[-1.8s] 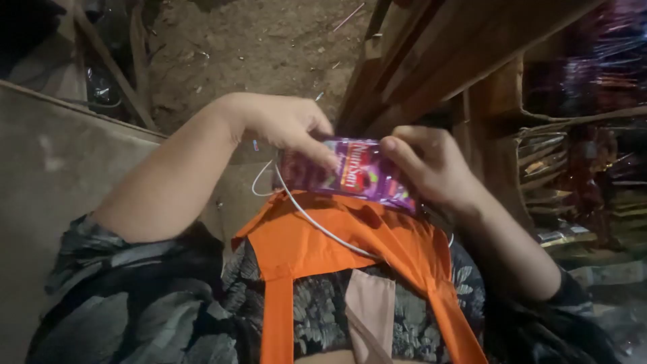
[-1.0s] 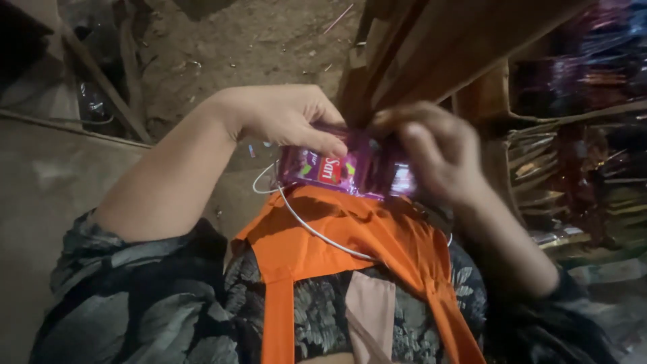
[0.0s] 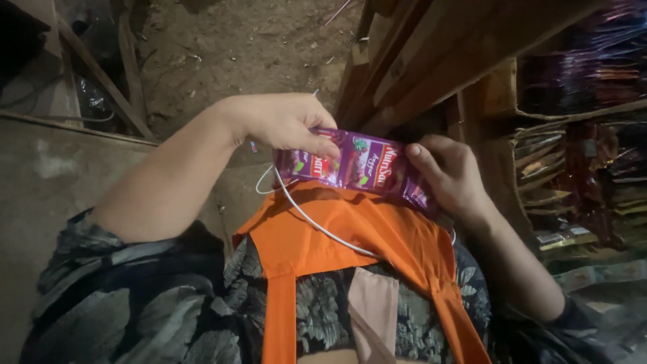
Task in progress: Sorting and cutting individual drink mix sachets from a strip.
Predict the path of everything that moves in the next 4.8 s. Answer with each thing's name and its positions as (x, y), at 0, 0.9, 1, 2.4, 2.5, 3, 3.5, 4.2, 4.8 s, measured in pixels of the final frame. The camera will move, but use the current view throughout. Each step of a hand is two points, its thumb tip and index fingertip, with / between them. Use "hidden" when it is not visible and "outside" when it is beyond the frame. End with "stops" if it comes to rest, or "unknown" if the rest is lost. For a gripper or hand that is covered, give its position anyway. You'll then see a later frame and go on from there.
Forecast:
purple NutriSari sachets: (354, 164) (347, 175) (350, 172) (344, 162) (344, 159) (348, 156) (358, 135) (337, 163) (348, 138)
left hand: (335, 157)/(331, 161) (367, 164)/(356, 166) (357, 164)/(351, 163) (336, 159)/(327, 159) (332, 157)/(327, 161) (344, 149)/(341, 156) (357, 132)/(357, 129) (357, 153)/(346, 158) (339, 129)/(346, 136)
right hand: (411, 149)/(410, 160) (374, 136)/(377, 133) (382, 136)/(381, 143) (369, 137)/(382, 144) (369, 138)/(380, 140) (394, 128)/(399, 143) (428, 105)/(432, 118) (379, 138)/(387, 148) (419, 112)/(412, 124)

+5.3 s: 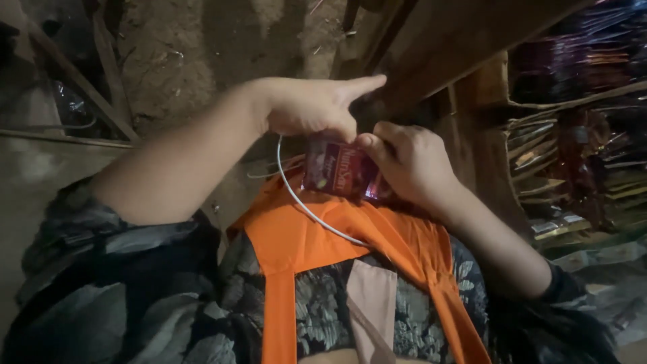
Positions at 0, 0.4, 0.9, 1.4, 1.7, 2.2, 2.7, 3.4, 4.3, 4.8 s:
purple NutriSari sachets: (341, 170) (352, 180) (338, 182) (334, 187) (316, 182) (317, 115) (396, 128) (407, 180) (474, 152) (494, 129)
left hand: (348, 146)/(378, 87) (364, 169)/(349, 166) (352, 172)/(350, 169) (343, 173)/(341, 167) (324, 170)/(322, 166) (317, 65)/(330, 91) (340, 91)/(359, 132) (434, 178)/(459, 151) (470, 169)/(478, 131) (492, 152)/(492, 98)
right hand: (364, 141)/(378, 145) (381, 145)/(391, 152) (357, 152)/(369, 146) (356, 153)/(373, 161) (388, 142)/(387, 143) (344, 110)/(368, 112) (294, 187)/(319, 161) (431, 236)/(452, 132) (525, 141)/(466, 96) (594, 107)/(525, 60)

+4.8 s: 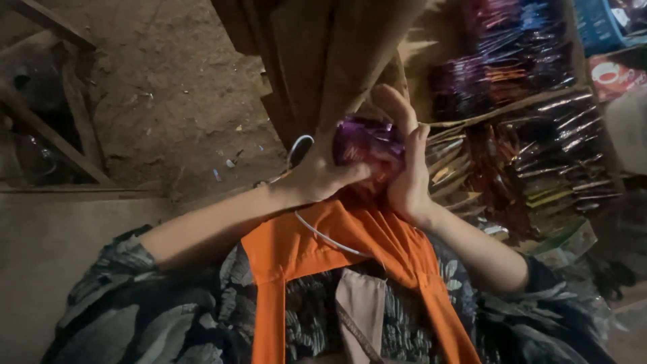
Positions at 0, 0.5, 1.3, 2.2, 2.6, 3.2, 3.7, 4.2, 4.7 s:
purple NutriSari sachets: (368, 152) (358, 167) (377, 174) (376, 234) (367, 229) (387, 219) (510, 28) (464, 49) (462, 52)
left hand: (367, 174)/(371, 122) (368, 178)/(371, 143) (384, 197)/(384, 161) (381, 180)/(386, 202) (414, 156)/(416, 188) (401, 149)/(407, 204) (408, 72)/(437, 98) (426, 10)/(449, 17) (412, 12)/(421, 36)
right hand: (429, 128)/(388, 86) (391, 148)/(362, 118) (385, 190)/(387, 146) (384, 238)/(380, 206) (387, 240)/(383, 223) (384, 223)/(372, 200) (504, 55)/(524, 13) (458, 61)/(437, 32) (504, 24)/outside

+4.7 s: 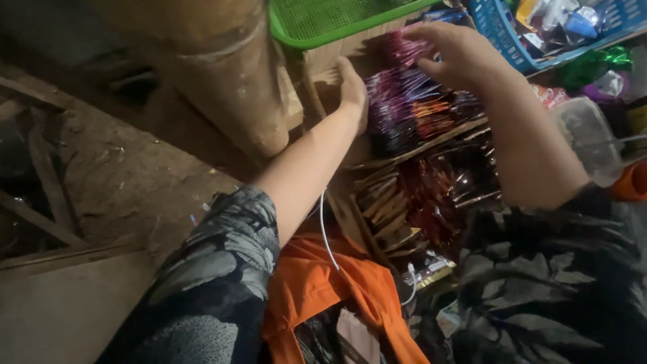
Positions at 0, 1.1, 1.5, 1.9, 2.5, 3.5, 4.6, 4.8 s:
white and yellow Teajus sachet strip: hidden hidden hidden hidden hidden hidden (437, 212) (301, 188)
left hand: (342, 56)/(360, 73) (348, 55)/(374, 72) (344, 61)/(358, 70) (347, 59)/(363, 71) (361, 47)/(372, 73) (377, 42)/(368, 19) (325, 271)/(355, 177) (336, 275)/(346, 158)
right hand: (418, 65)/(404, 35) (406, 90)/(400, 80) (394, 83)/(383, 79) (419, 65)/(402, 48) unknown

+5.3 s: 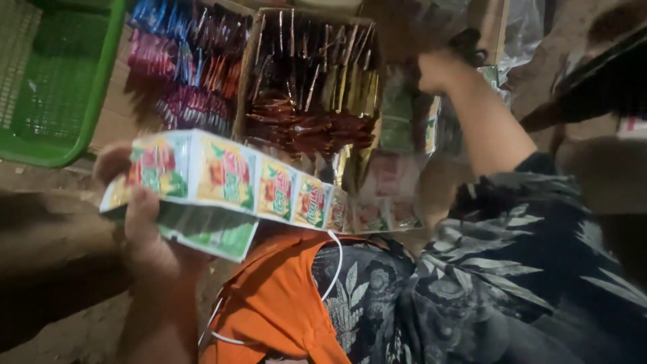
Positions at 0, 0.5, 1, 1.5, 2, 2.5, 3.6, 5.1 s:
white and yellow Teajus sachet strip: (248, 187) (305, 204) stops
black and green sachet strip: hidden (432, 38) (192, 126) outside (133, 348) (168, 330) (176, 324) (138, 326)
left hand: (156, 193)/(134, 156) (235, 126)/(217, 91) (202, 180)/(210, 116) outside/(73, 311) outside/(138, 321) outside/(173, 326) (160, 314)/(187, 313) (105, 341)/(121, 303)
right hand: (424, 77)/(425, 66) (423, 42)/(427, 11) (249, 173)/(232, 148) (224, 301)/(133, 294) (82, 233)/(49, 247) (192, 268)/(195, 264) (128, 271)/(159, 272) (153, 297)/(143, 289)

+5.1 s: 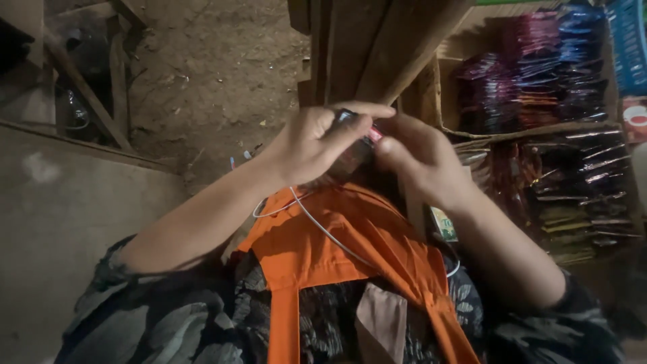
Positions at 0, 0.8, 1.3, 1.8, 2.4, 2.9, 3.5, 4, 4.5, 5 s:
black and green sachet strip: (359, 136) (369, 205) (309, 187) (338, 216) (334, 187) (338, 214) (348, 189) (340, 221) (336, 216) (294, 175)
left hand: (365, 121)/(385, 118) (363, 201)/(368, 200) (326, 190)/(323, 189) (353, 216)/(355, 215) (321, 195)/(315, 196) (355, 216)/(343, 208) (329, 202)/(325, 201) (367, 225)/(370, 219) (326, 217)/(322, 214) (316, 174)/(315, 174)
right hand: (385, 140)/(381, 125) (409, 192)/(414, 201) (506, 148)/(491, 169) (365, 201)/(369, 189) (462, 168)/(453, 184) (367, 195)/(378, 190) (443, 168)/(439, 180) (365, 201)/(377, 184) (367, 198)/(375, 200) (474, 158)/(468, 182)

